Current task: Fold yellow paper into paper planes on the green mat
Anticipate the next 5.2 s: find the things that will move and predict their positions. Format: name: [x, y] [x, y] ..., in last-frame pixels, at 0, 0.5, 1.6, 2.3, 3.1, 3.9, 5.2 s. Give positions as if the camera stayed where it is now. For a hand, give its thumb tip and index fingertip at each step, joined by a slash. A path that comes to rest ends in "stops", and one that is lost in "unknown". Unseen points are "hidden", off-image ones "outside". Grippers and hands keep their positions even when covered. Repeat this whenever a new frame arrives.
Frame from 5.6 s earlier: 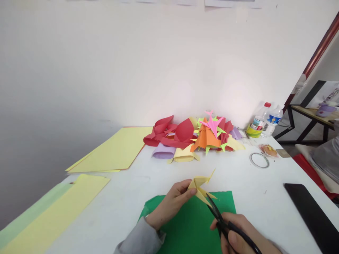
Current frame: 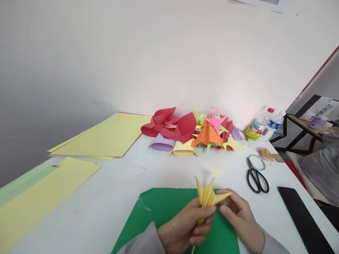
yellow paper plane: [207, 198] [206, 202] [206, 208] [208, 204] [206, 206] [202, 204] [201, 202]
left hand: [219, 207]/[209, 209] [224, 208]/[221, 206] [223, 217]/[215, 197] [208, 210]/[208, 181] [222, 207]/[214, 188] [218, 202]/[210, 189] [218, 203]/[209, 191]
right hand: [221, 206]/[216, 194] [218, 203]/[213, 206] [214, 214]/[209, 209] [221, 219]/[217, 197] [219, 206]/[220, 203] [222, 200]/[219, 197] [221, 198]/[221, 202]

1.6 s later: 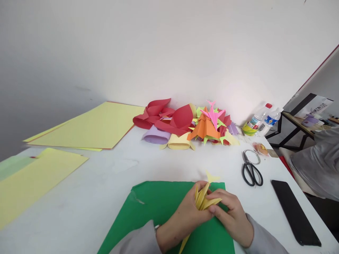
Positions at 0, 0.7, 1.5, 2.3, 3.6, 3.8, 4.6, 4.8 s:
yellow paper plane: [202, 201] [203, 197] [201, 199] [197, 197] [196, 195] [196, 195] [197, 199] [198, 197]
left hand: [219, 210]/[211, 190] [203, 203]/[204, 175] [218, 200]/[210, 182] [214, 195]/[206, 182] [213, 196]/[205, 184] [213, 195]/[205, 184] [213, 195]/[210, 185] [199, 180]/[207, 174]
right hand: [210, 207]/[205, 201] [217, 212]/[213, 190] [215, 199]/[216, 196] [217, 193]/[214, 190] [217, 191]/[217, 195] [219, 194]/[216, 197] [222, 199]/[215, 197] [223, 193]/[220, 196]

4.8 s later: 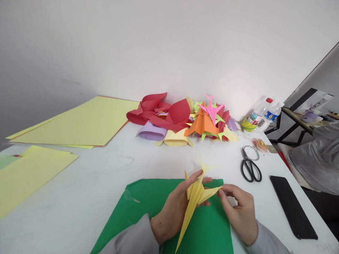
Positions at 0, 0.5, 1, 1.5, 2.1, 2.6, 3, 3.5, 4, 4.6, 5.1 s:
yellow paper plane: [195, 195] [200, 200] [200, 214] [193, 221] [190, 220] [190, 227] [189, 224] stops
left hand: [196, 178]/[205, 171] [179, 164]/[207, 172] [209, 203]/[209, 198] [215, 205]/[205, 203] [215, 208]/[206, 201] [214, 211]/[207, 207] [211, 204]/[207, 206] [213, 202]/[207, 206] [214, 201]/[208, 204] [213, 200]/[208, 206] [211, 200]/[208, 206]
right hand: [222, 191]/[218, 194] [219, 190]/[218, 193] [215, 198]/[215, 202] [218, 199]/[216, 205] [217, 201]/[213, 206] [215, 204]/[209, 207] [219, 210]/[209, 207] [219, 209]/[208, 205] [208, 202]/[211, 209] [208, 199]/[212, 206] [212, 194]/[212, 205]

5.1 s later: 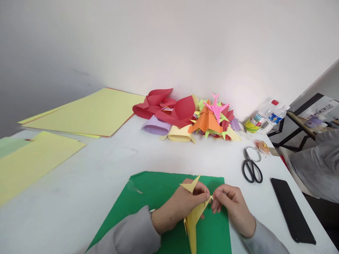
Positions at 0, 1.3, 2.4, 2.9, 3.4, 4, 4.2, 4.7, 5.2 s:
left hand: [212, 197]/[209, 203] [213, 200]/[210, 205] [214, 195]/[210, 202] [215, 192]/[209, 199] [214, 189]/[208, 198] [215, 194]/[209, 201] [215, 193]/[209, 201] [216, 196]/[209, 202] [213, 206]/[208, 202]
right hand: [214, 191]/[213, 202] [210, 196]/[213, 203] [214, 195]/[212, 202] [217, 199]/[208, 195] [216, 201]/[208, 198] [212, 192]/[213, 202] [211, 195]/[213, 202] stops

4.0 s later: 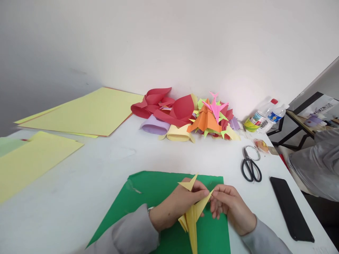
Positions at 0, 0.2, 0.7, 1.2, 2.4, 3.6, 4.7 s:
yellow paper plane: [191, 214] [191, 215] [191, 215] [194, 219] [194, 218] [193, 199] [204, 181]
left hand: [214, 193]/[208, 201] [214, 193]/[208, 200] [214, 195]/[208, 201] [212, 205]/[207, 201] [212, 200]/[207, 201] [204, 175]/[199, 179] [207, 188]/[207, 176]
right hand: [211, 192]/[212, 202] [209, 194]/[212, 201] [208, 194]/[212, 199] [208, 195]/[212, 200] [211, 188]/[213, 201] [204, 208]/[210, 212] [223, 180]/[225, 178]

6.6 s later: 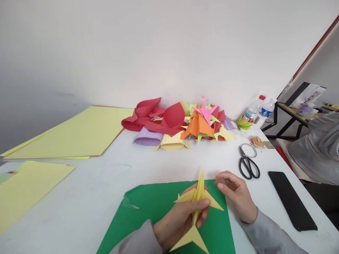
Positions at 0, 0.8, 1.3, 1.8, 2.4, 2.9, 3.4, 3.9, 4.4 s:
yellow paper plane: [199, 201] [197, 201] [196, 200] [194, 198] [191, 195] stops
left hand: [212, 200]/[209, 194] [213, 211]/[207, 189] [212, 210]/[207, 188] [209, 206]/[205, 185] [209, 195]/[209, 202] [209, 194]/[207, 202] [209, 196]/[207, 205] [212, 200]/[205, 197] [211, 200]/[204, 196]
right hand: [218, 186]/[215, 180] [214, 207]/[210, 210] [216, 210]/[215, 216] [216, 209]/[211, 214] [214, 199]/[209, 202] [214, 200]/[212, 203] [216, 203]/[212, 207] [212, 201]/[215, 203] [211, 200]/[216, 200]

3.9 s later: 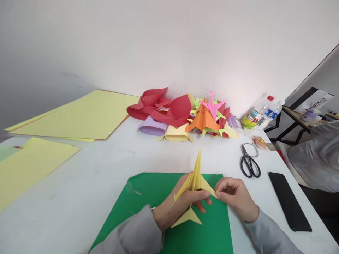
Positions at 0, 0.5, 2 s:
right hand: [214, 194]/[217, 197] [213, 193]/[218, 194] [218, 185]/[217, 184]

